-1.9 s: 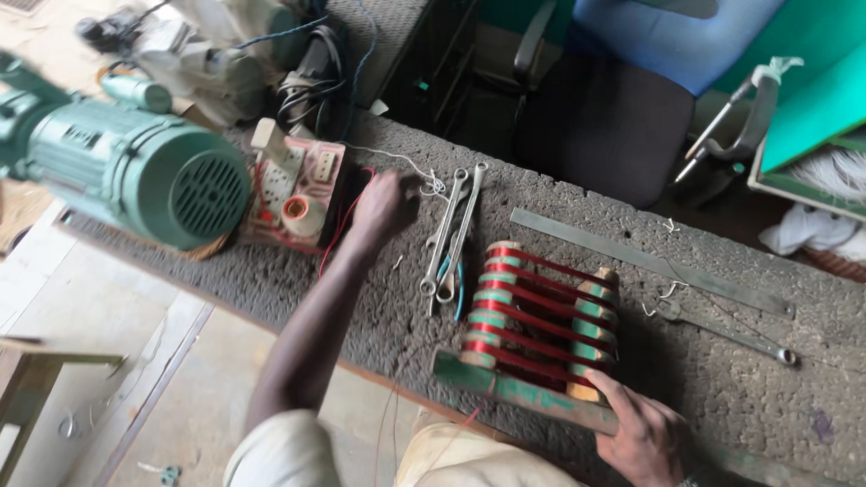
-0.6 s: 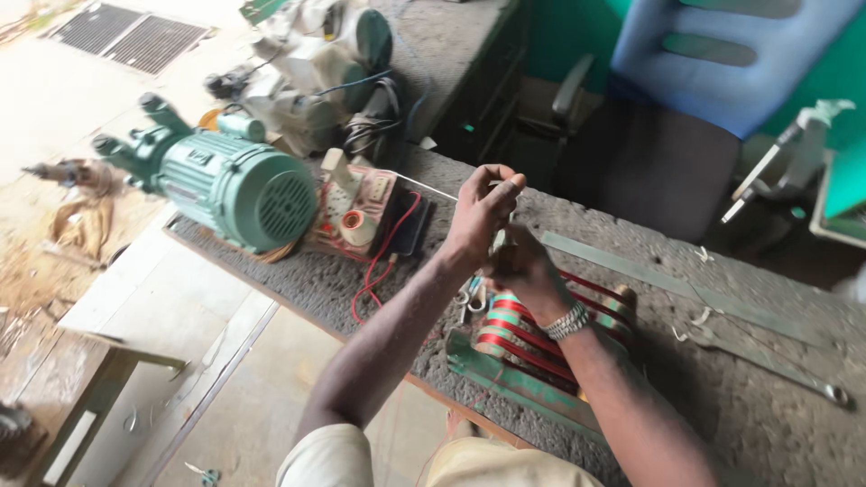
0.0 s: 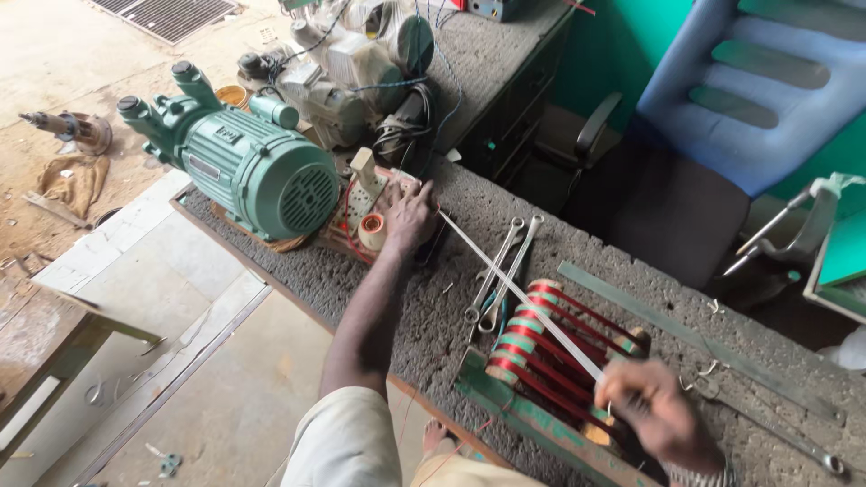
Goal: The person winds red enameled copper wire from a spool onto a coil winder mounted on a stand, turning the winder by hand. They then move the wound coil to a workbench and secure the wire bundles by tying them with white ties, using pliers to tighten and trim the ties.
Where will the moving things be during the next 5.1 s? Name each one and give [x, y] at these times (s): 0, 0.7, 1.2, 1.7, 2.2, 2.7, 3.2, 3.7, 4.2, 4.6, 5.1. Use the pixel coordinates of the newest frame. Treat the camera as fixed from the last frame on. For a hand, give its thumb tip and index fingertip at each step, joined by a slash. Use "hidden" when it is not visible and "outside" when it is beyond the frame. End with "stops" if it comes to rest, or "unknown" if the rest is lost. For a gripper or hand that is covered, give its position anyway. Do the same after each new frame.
white tying string: [521, 295] [494, 284] [599, 379] [553, 317] [520, 301] [455, 308] [471, 285] [454, 288] [452, 271] stops
small white string spool: hidden [447, 188] [447, 188] [398, 149] [363, 121] [369, 138] [377, 160] stops
left hand: [435, 200]/[433, 176] [583, 454]/[629, 368] [495, 273]/[521, 256] [468, 178]/[471, 172] [370, 138]/[358, 99] [644, 480]/[661, 421] [601, 369]/[610, 354] [536, 387]/[529, 391] [539, 407]/[536, 405] [529, 409]/[530, 392] [520, 398]/[516, 389]
right hand: [609, 387]/[619, 406] [590, 437]/[596, 421] [720, 456]/[712, 444] unknown

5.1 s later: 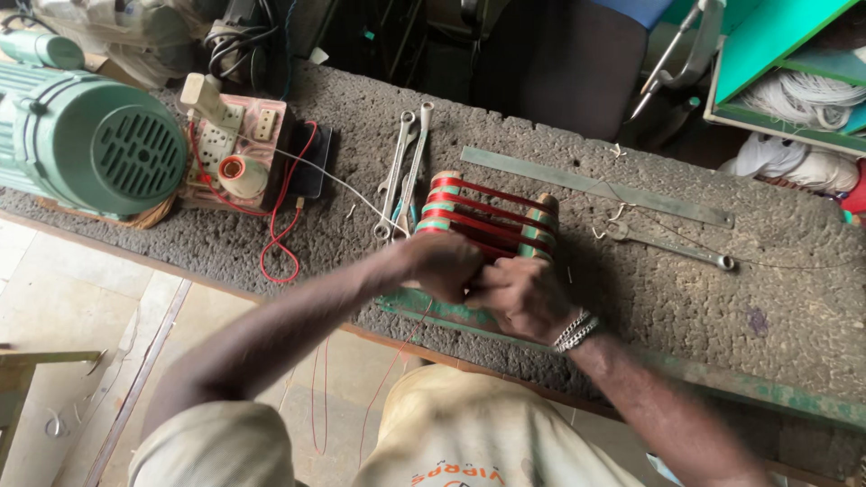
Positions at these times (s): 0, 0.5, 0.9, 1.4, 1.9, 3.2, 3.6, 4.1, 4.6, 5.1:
white tying string: [355, 192] [348, 187] [350, 190] [357, 196] [358, 202] [330, 220] [329, 220] [332, 222] [331, 221] [326, 217]
left hand: [460, 293]/[455, 286] [453, 292]/[461, 289] [456, 294]/[459, 282] [460, 295]/[456, 289] [453, 305]/[470, 273] [472, 291]/[463, 291] [481, 291]/[479, 287] [467, 288]/[458, 288] [469, 296]/[460, 291] [479, 280]/[479, 277]
right hand: [486, 302]/[469, 306] [495, 302]/[471, 298] [488, 324]/[491, 302] [480, 311]/[476, 302] [494, 272]/[499, 270] [491, 302]/[494, 297] [487, 276]/[491, 276] [475, 295]/[467, 281] [480, 280]/[487, 277] [493, 285]/[495, 285]

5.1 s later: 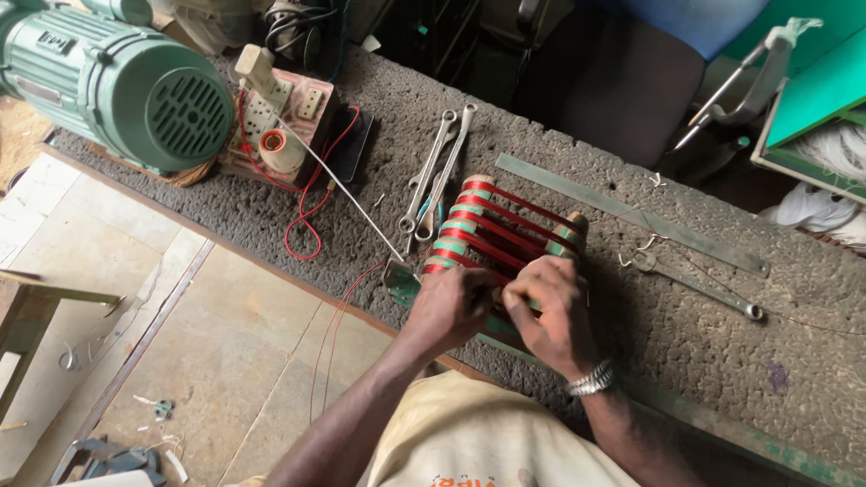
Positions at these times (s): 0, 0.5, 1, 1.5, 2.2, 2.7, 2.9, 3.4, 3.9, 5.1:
white tying string: [355, 203] [356, 209] [360, 209] [358, 209] [368, 204] [371, 210] [375, 208] [369, 211] [361, 206] [374, 197]
teal-handled pliers: [432, 211] [432, 211] [432, 211] [432, 211] [432, 211] [432, 211] [433, 212] [435, 214] [549, 156] [546, 302]
long steel ring wrench: [449, 170] [449, 170] [449, 170] [449, 170] [449, 170] [449, 170] [438, 168] [435, 164] [428, 160] [428, 160]
left hand: [495, 289]/[495, 286] [477, 291]/[472, 292] [479, 303]/[477, 288] [462, 312]/[455, 305] [479, 296]/[490, 292] [505, 311]/[507, 301] [512, 312]/[517, 303] [494, 314]/[497, 304] [508, 295]/[492, 296] [480, 289]/[479, 286]
right hand: [509, 296]/[510, 297] [488, 297]/[487, 283] [479, 320]/[492, 293] [495, 288]/[502, 292] [620, 257]/[625, 240] [478, 202]/[485, 180] [451, 205]/[468, 188] [437, 192]/[451, 178] [579, 185]/[564, 175] [585, 324]/[569, 302]

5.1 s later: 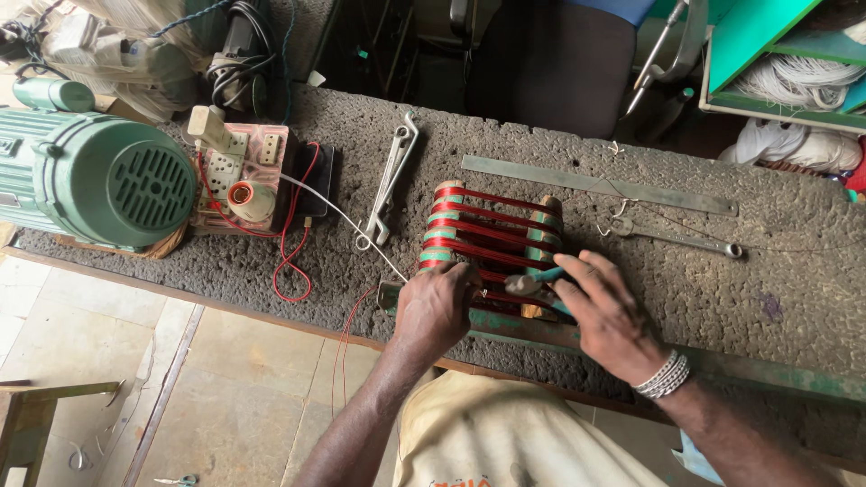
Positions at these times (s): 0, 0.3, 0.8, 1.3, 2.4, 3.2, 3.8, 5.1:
white tying string: [352, 225] [348, 232] [344, 235] [336, 232] [354, 200] [346, 194] [323, 188] [338, 227]
teal-handled pliers: [539, 287] [517, 284] [511, 288] [586, 261] hidden [661, 298] stops
left hand: [474, 289]/[473, 286] [473, 292]/[474, 286] [476, 293]/[473, 285] [476, 268]/[471, 260] [486, 244]/[479, 251] [486, 252]/[485, 248] [475, 252]/[483, 254] [483, 249]/[475, 255]
right hand: [582, 299]/[561, 281] [557, 305]/[539, 282] [553, 305]/[539, 287] [596, 286]/[614, 254] [574, 260]/[578, 242] [507, 240]/[510, 239] [506, 267]/[484, 265] [491, 259]/[486, 244]

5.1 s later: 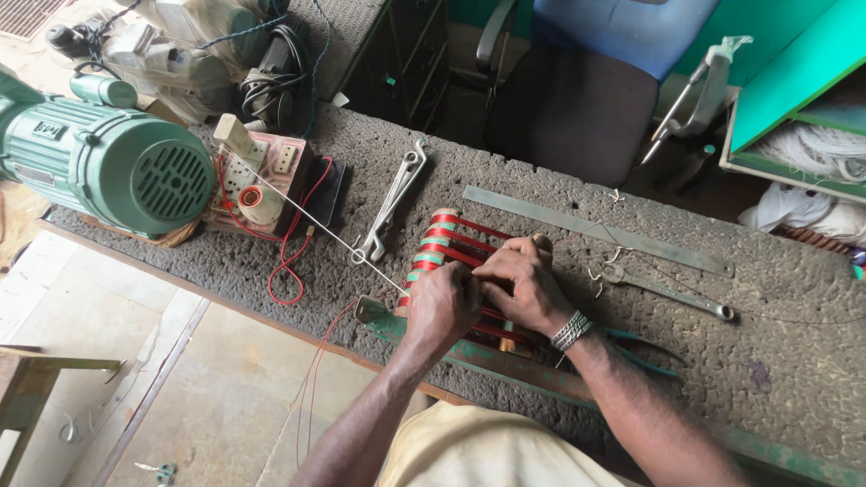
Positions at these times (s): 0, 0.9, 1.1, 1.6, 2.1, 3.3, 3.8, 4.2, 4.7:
white tying string: [338, 239] [335, 230] [338, 235] [341, 231] [344, 235] [348, 235] [341, 239] [344, 229] [354, 205]
teal-handled pliers: [633, 348] [633, 348] [633, 348] [633, 348] [633, 348] [633, 348] [633, 348] [633, 348] [635, 325]
left hand: [475, 278]/[467, 283] [477, 278]/[473, 273] [474, 280]/[466, 281] [481, 271]/[475, 272] [483, 271]/[480, 272] [471, 279]/[465, 279] [475, 285]/[464, 286] [476, 289]/[483, 269] [483, 273]/[472, 276]
right hand: [482, 289]/[479, 274] [482, 287]/[486, 274] [495, 272]/[500, 269] [503, 285]/[498, 265] [505, 282]/[512, 271] [480, 290]/[487, 281] [496, 277]/[504, 279] [600, 336]/[623, 318] [644, 352]/[647, 346]

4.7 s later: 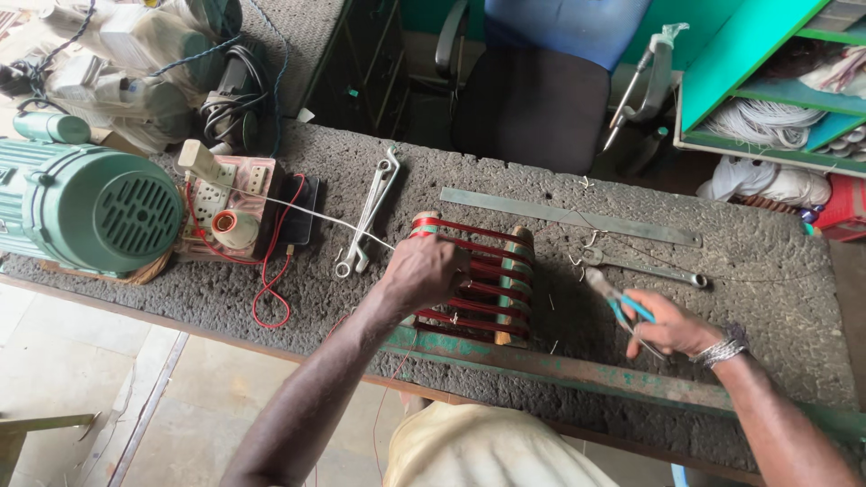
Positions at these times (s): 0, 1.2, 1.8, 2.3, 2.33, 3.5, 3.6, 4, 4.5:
white tying string: [332, 219] [332, 240] [340, 244] [331, 250] [332, 251] [325, 240] [320, 231] [302, 222] [305, 252]
teal-handled pliers: [620, 303] [507, 283] [631, 335] stops
left hand: [468, 271]/[458, 276] [453, 259]/[454, 261] [506, 279]/[517, 258] [467, 294]/[461, 298] [466, 295]/[458, 297] [455, 302]/[459, 301] [460, 298]/[459, 294] [460, 295]/[458, 288] [460, 294]/[446, 299]
right hand: [629, 328]/[632, 322] [510, 296]/[537, 285] [517, 317]/[525, 281] [537, 292]/[542, 283] [529, 296]/[533, 286] [483, 264]/[490, 264] [488, 280]/[491, 273] [467, 300]/[464, 304] [476, 291]/[479, 286]

